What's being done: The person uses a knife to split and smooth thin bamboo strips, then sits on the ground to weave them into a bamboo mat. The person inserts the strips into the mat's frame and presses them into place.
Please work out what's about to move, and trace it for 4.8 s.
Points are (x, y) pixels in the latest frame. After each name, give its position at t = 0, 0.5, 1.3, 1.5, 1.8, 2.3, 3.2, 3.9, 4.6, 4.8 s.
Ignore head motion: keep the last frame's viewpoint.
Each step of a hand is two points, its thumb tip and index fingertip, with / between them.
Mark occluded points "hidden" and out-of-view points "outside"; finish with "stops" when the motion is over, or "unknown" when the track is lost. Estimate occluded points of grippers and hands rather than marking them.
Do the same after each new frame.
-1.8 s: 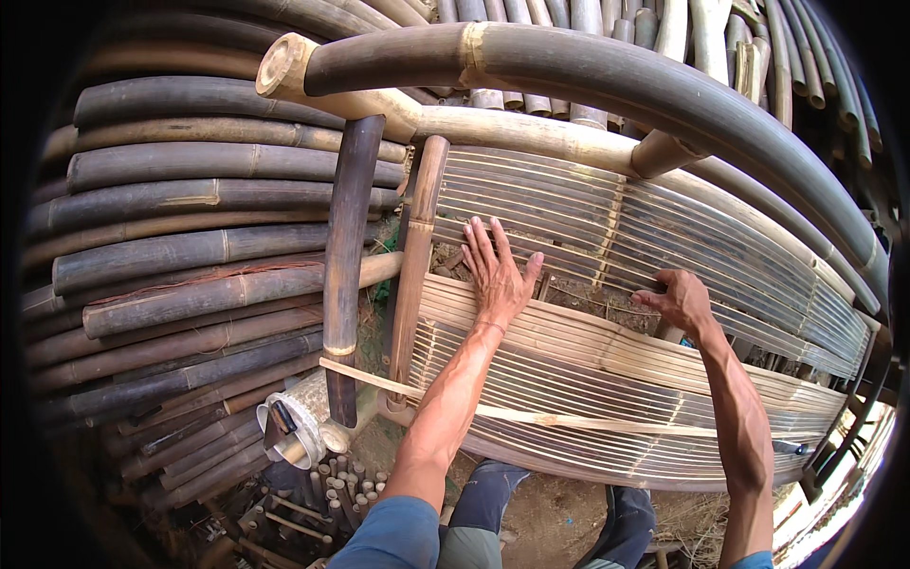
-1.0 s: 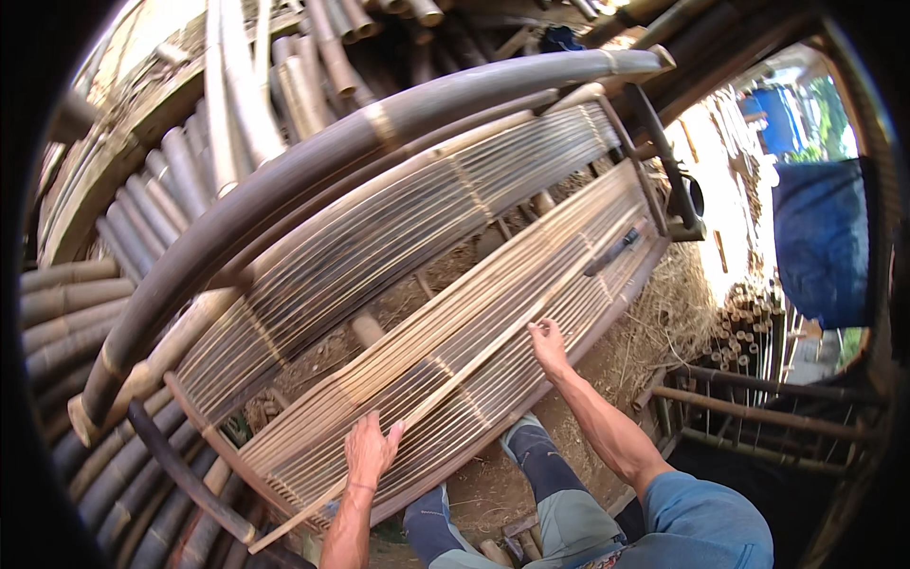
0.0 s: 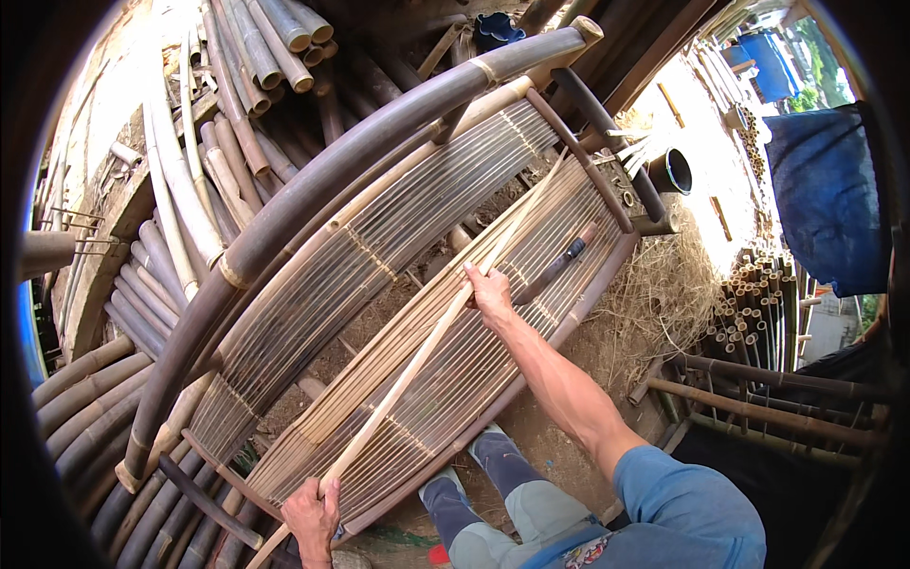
long thin bamboo strip: (434, 339) (389, 345) (312, 407) (330, 388) (341, 385) (343, 372) (335, 368) (402, 309) (427, 277) (432, 270)
left hand: (333, 483)/(319, 499) (300, 439)/(286, 454) (242, 472)/(224, 486) (259, 445)/(244, 455) (274, 445)/(260, 451) (270, 444)/(252, 455) (261, 446)/(261, 449) (323, 390)/(314, 384) (355, 347)/(348, 354) (352, 345)/(345, 354)
right hand: (466, 262)/(468, 276) (464, 254)/(493, 241) (371, 323)/(394, 325) (374, 327)/(394, 331) (383, 340)/(394, 339) (377, 347)/(357, 330) (371, 326)/(357, 311) (404, 281)/(419, 268) (470, 234)/(479, 212) (474, 228)/(481, 204)

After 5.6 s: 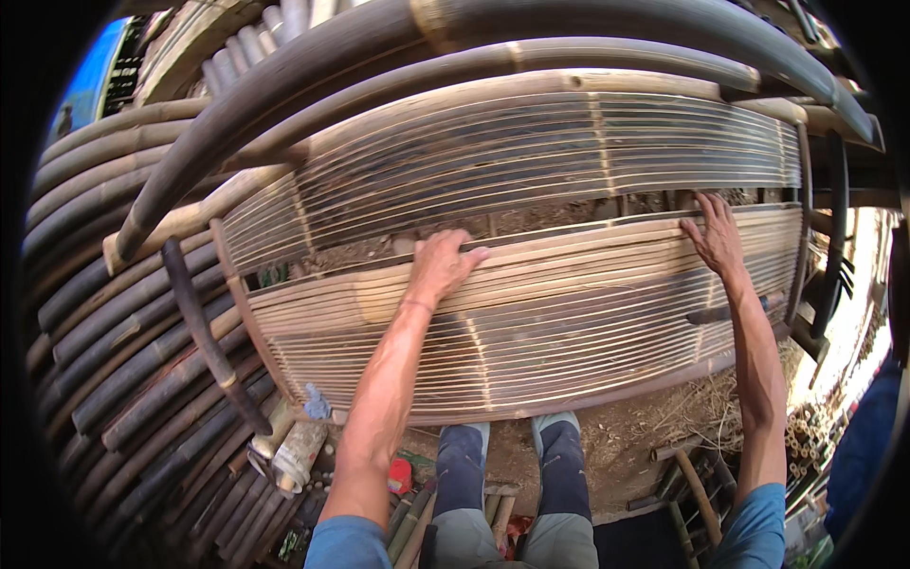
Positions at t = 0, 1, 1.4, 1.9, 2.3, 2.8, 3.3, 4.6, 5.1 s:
long thin bamboo strip: (569, 230) (477, 245) (498, 241) (531, 198) (531, 198) (531, 198) (531, 198) hidden hidden
long pale bamboo strip: hidden hidden hidden hidden (509, 278) (598, 286) (681, 262) hidden hidden
long knife with dark handle: (722, 313) (722, 313) (722, 313) (722, 313) (722, 313) (722, 313) (699, 300) outside (627, 567)
left hand: (484, 253)/(463, 245) (329, 289)/(310, 272) (395, 283)/(377, 252) (445, 291)/(421, 257) (433, 296)/(415, 287) (371, 410)/(333, 404) (570, 353)/(529, 366) unknown
right hand: (684, 215)/(700, 190) (591, 235)/(612, 227) (577, 252)/(592, 223) (546, 262)/(581, 231) (584, 236)/(609, 260) (695, 294)/(710, 270) (734, 303)/(740, 291) outside outside

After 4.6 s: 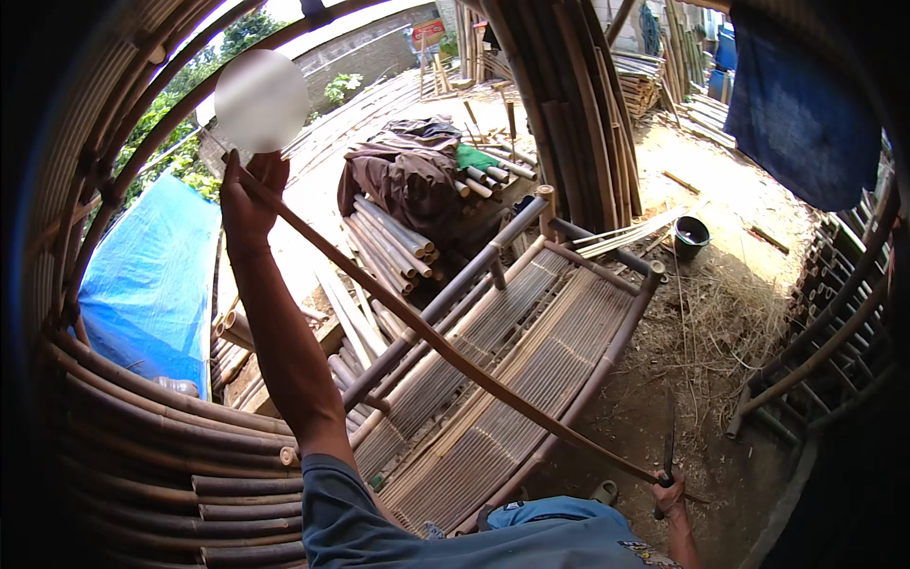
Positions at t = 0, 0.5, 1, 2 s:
long pale bamboo strip: (462, 364) (826, 279) (766, 252) (786, 225)
long knife with dark handle: (668, 455) (729, 461) (708, 471) (746, 215)
left hand: (222, 158)/(252, 160) (810, 184)/(821, 195) (728, 180)/(725, 213) (758, 149)/(768, 180)
right hand: (652, 482)/(654, 479) (707, 495)/(718, 485) (689, 489)/(691, 488) (759, 249)/(755, 260)

